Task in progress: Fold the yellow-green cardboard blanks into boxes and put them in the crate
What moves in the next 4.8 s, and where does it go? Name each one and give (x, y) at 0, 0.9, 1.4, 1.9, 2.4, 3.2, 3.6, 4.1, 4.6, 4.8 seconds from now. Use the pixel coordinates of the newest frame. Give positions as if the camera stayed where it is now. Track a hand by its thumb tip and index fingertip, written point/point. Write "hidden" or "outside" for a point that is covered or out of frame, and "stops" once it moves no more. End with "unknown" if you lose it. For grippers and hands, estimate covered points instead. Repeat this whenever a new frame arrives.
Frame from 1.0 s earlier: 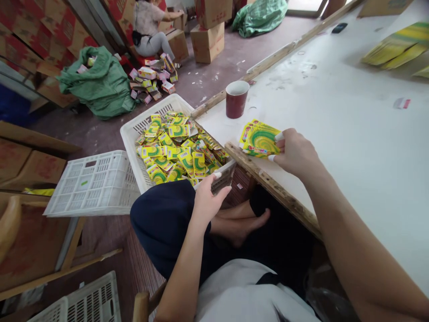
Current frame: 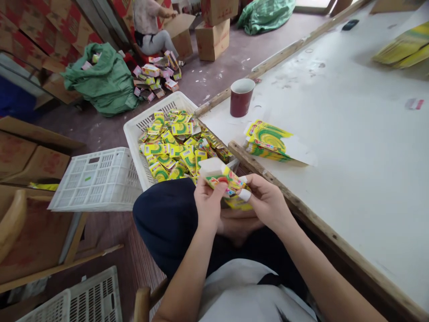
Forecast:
yellow-green cardboard box blank: (225, 182) (245, 201) (229, 192) (228, 194) (228, 194) (191, 163) stops
yellow-green cardboard box blank: (269, 138) (269, 138) (269, 138) (269, 138) (269, 138) (266, 137) (269, 138) (200, 197) (218, 192) (214, 186)
left hand: (225, 181)/(219, 176) (243, 216)/(237, 190) (236, 202)/(219, 179) (226, 204)/(217, 182) (226, 205)/(224, 185) (201, 171)/(176, 155) (223, 186)/(212, 172) (178, 180)/(197, 180) (216, 192)/(225, 175) (201, 187)/(210, 165)
right hand: (231, 194)/(232, 189) (236, 193)/(215, 182) (239, 193)/(224, 180) (241, 196)/(226, 182) (248, 197)/(230, 199) (282, 151)/(277, 139) (278, 152)/(286, 134) (209, 218)/(215, 195) (226, 204)/(233, 191) (223, 203)/(234, 189)

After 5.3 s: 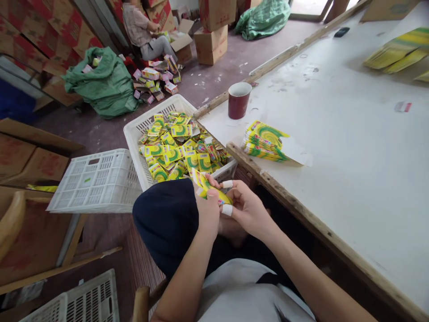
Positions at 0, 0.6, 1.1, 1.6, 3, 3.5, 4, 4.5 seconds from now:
yellow-green cardboard box blank: (209, 189) (229, 179) (239, 185) (241, 193) (229, 191) (235, 186) (186, 155) hidden
left hand: (207, 180)/(211, 180) (237, 200)/(207, 163) (249, 206)/(231, 174) (243, 206)/(233, 175) (234, 203)/(226, 182) (240, 199)/(232, 177) (204, 166)/(178, 153) (228, 184)/(213, 169)
right hand: (218, 205)/(220, 189) (248, 182)/(235, 187) (242, 176)/(228, 172) (238, 191)/(226, 183) (240, 197)/(231, 195) (245, 190)/(239, 175) (275, 164)/(275, 155) (274, 149)/(269, 142)

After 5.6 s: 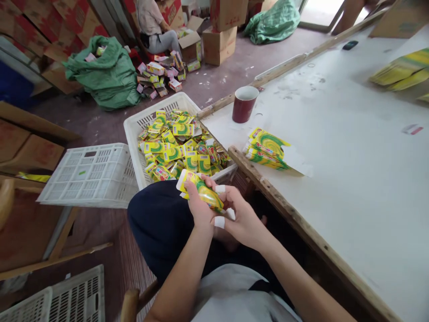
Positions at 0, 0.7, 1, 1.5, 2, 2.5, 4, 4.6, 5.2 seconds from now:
yellow-green cardboard box blank: (202, 192) (226, 203) (235, 201) (230, 201) (227, 200) (229, 197) (186, 170) stops
yellow-green cardboard box blank: (269, 144) (269, 144) (269, 144) (269, 144) (269, 144) (269, 144) (262, 146) (198, 196) (229, 188)
left hand: (183, 179)/(205, 181) (242, 218)/(226, 185) (240, 212)/(228, 185) (237, 209)/(224, 183) (233, 210)/(224, 190) (234, 208)/(226, 187) (232, 197)/(228, 184) (184, 179)/(203, 181) (212, 189)/(200, 172)
right hand: (211, 216)/(214, 193) (241, 200)/(230, 207) (242, 191)/(231, 173) (232, 202)/(220, 188) (238, 201)/(226, 200) (235, 204)/(225, 196) (279, 163)/(274, 151) (216, 214)/(221, 201) (249, 189)/(239, 190)

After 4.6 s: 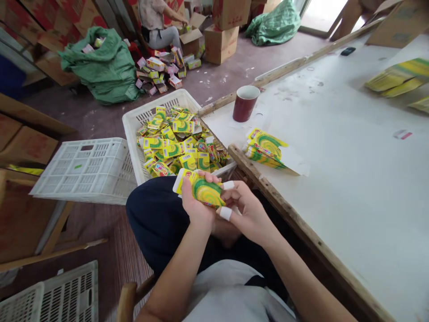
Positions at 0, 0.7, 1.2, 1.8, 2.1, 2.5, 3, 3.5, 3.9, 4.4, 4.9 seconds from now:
yellow-green cardboard box blank: (201, 190) (231, 183) (239, 192) (244, 200) (242, 199) (227, 199) (229, 194) (231, 198) (232, 197) (231, 196) (237, 196)
left hand: (186, 174)/(204, 177) (213, 185)/(202, 168) (239, 208)/(231, 181) (244, 214)/(242, 184) (242, 214)/(237, 188) (241, 208)/(225, 181) (233, 207)/(225, 180) (234, 212)/(231, 184) (236, 213)/(232, 184) (232, 211)/(227, 188) (234, 210)/(231, 186)
right hand: (216, 209)/(222, 197) (249, 185)/(239, 187) unknown

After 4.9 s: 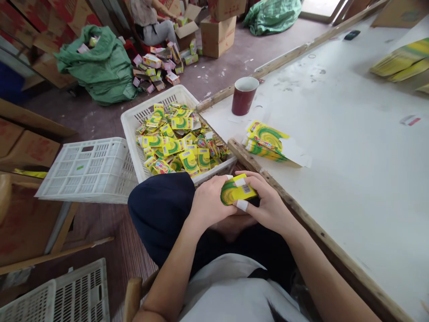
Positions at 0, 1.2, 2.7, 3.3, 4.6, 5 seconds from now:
yellow-green cardboard box blank: (237, 190) (238, 188) (227, 175) hidden hidden hidden
yellow-green cardboard box blank: (267, 137) (267, 137) (265, 136) (260, 139) (241, 187) (248, 193)
left hand: (235, 204)/(232, 181) (243, 204)/(234, 179) (230, 185)/(219, 167) (254, 174)/(242, 156) (250, 206)/(239, 181) (257, 209)/(243, 183)
right hand: (235, 200)/(235, 189) (241, 193)/(242, 170) (278, 150)/(278, 142) (266, 162)/(277, 150) (251, 183)/(259, 160) (241, 185)/(235, 172)

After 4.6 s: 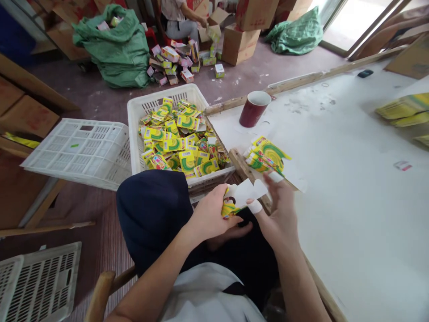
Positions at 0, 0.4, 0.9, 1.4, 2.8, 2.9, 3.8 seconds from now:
yellow-green cardboard box blank: (236, 199) (242, 207) (244, 202) (232, 206) (236, 213) (237, 211) (200, 157)
left hand: (241, 220)/(235, 192) (247, 225)/(238, 196) (233, 218)/(234, 196) (232, 223)/(230, 201) (235, 231)/(230, 208) (233, 227)/(230, 206) (207, 171)/(194, 158)
right hand: (247, 198)/(259, 176) (237, 198)/(233, 182) (248, 199)/(249, 176) (238, 214)/(224, 205) (233, 224)/(233, 212) (232, 221)/(232, 204) (297, 190)/(292, 188)

